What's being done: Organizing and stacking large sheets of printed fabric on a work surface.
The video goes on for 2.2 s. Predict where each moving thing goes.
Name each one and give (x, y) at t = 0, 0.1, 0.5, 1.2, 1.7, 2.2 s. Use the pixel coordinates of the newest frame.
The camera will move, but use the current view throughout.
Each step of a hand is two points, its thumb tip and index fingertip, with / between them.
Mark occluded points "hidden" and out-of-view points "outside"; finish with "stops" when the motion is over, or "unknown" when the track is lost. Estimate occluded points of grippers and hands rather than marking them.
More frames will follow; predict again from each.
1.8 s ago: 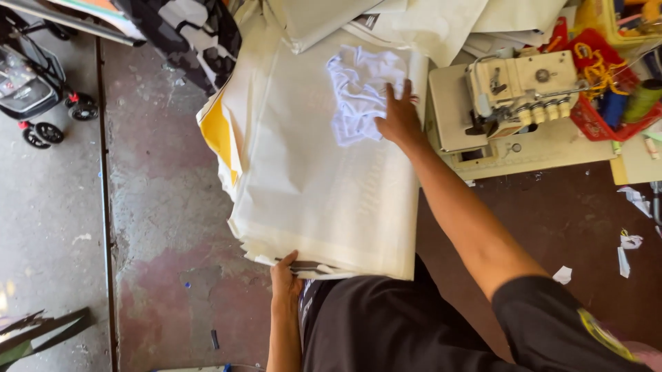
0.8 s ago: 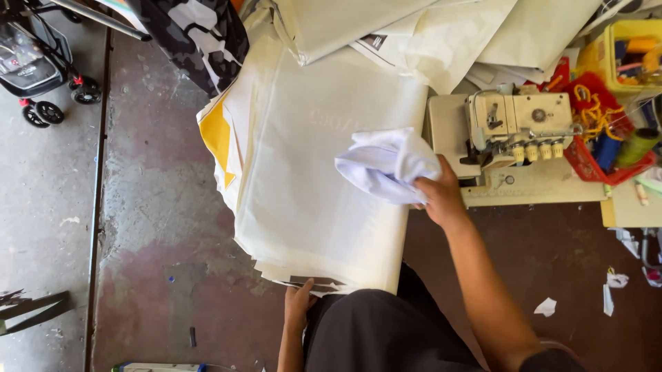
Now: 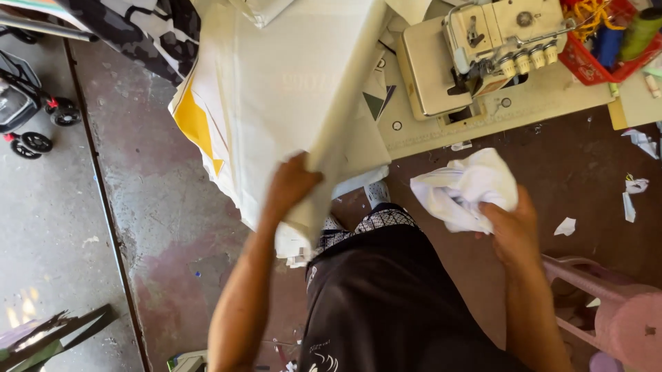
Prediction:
small white cloth: (465, 191) (442, 190) (364, 91) (324, 120) stops
folded stack of large printed sheets: (295, 119) (287, 124) (270, 126) (310, 133) (269, 222) (274, 161)
left hand: (324, 177)/(309, 161) (293, 162)/(279, 140) (258, 133)/(247, 128) (290, 235)/(282, 240) (241, 268)/(249, 270) (263, 251)/(257, 248)
right hand: (480, 203)/(495, 187) (457, 194)/(465, 179) (395, 136)/(426, 102) (347, 157)/(369, 141) (267, 247)/(267, 190) (347, 148)/(334, 110)

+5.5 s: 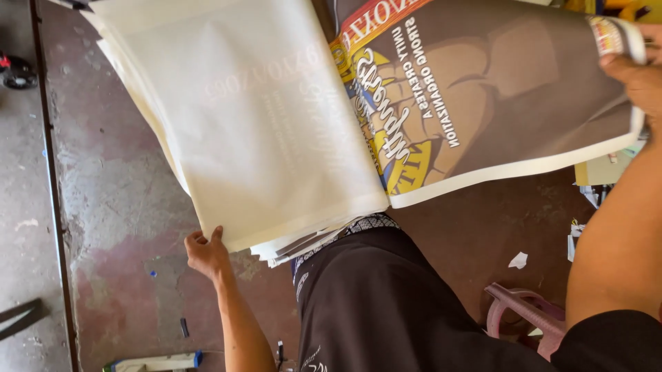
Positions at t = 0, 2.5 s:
left hand: (218, 228)/(201, 234) (240, 219)/(236, 224)

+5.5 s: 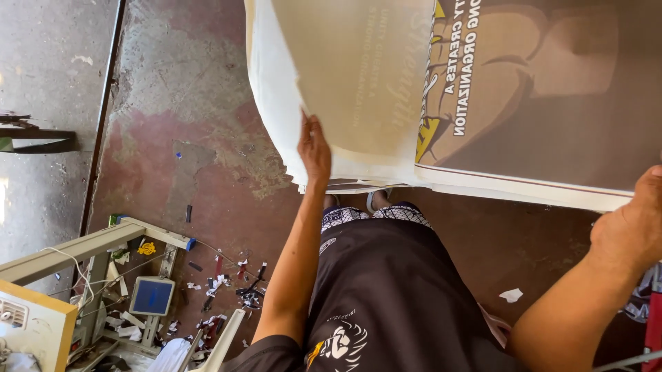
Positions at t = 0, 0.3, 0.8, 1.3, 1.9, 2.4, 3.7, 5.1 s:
folded stack of large printed sheets: (424, 93) (412, 95) (419, 83) (425, 73) (409, 78) (373, 42) (408, 6) (401, 7)
left hand: (317, 119)/(304, 108) (469, 152)/(483, 134) (342, 129)/(318, 125) (303, 131)/(299, 123) (486, 218)/(517, 205) (288, 139)/(266, 140) (430, 189)/(449, 164) (430, 194)/(445, 174)

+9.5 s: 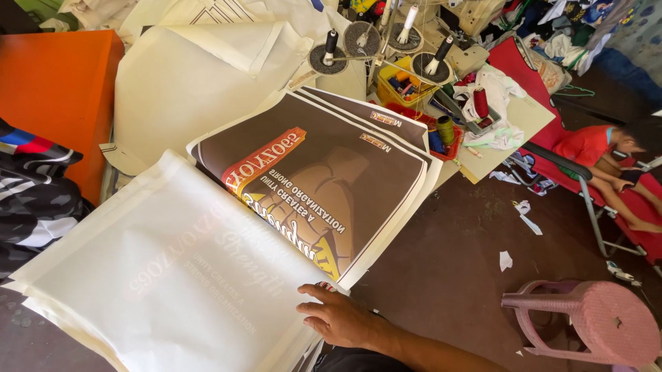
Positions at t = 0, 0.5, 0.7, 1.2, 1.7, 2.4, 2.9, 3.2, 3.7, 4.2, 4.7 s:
folded stack of large printed sheets: (243, 222) (249, 228) (251, 230) (238, 232) (244, 245) (247, 231) (252, 241) (258, 240) (251, 241) (248, 245) (270, 237)
right hand: (306, 321)/(298, 312) (310, 323)/(303, 316) (311, 324)/(304, 317) (315, 297)/(302, 262) (326, 229)/(325, 211) (341, 203)/(340, 188) (348, 182)/(348, 160) (380, 167)/(371, 134) (373, 180)/(374, 171) (378, 157)/(371, 164) (386, 166)/(382, 154)

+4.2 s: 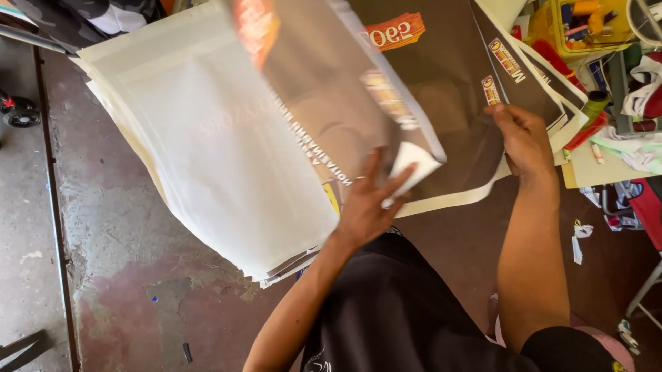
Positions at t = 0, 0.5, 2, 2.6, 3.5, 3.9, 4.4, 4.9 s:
folded stack of large printed sheets: (305, 134) (325, 134) (303, 137) (318, 146) (312, 144) (309, 141) (318, 136) (326, 144)
left hand: (397, 195)/(407, 168) (311, 186)/(286, 174) (442, 210)/(473, 179) (243, 231)/(222, 240) (437, 175)/(443, 153) (437, 191)/(457, 186) (383, 203)/(391, 189) (241, 228)/(223, 235)
right hand: (502, 106)/(484, 111) (495, 120)/(500, 104) (486, 121)/(473, 123) (493, 117)/(498, 96) (491, 94)/(475, 110) (454, 125)/(455, 116) (487, 110)/(491, 104) (507, 108)/(511, 95)

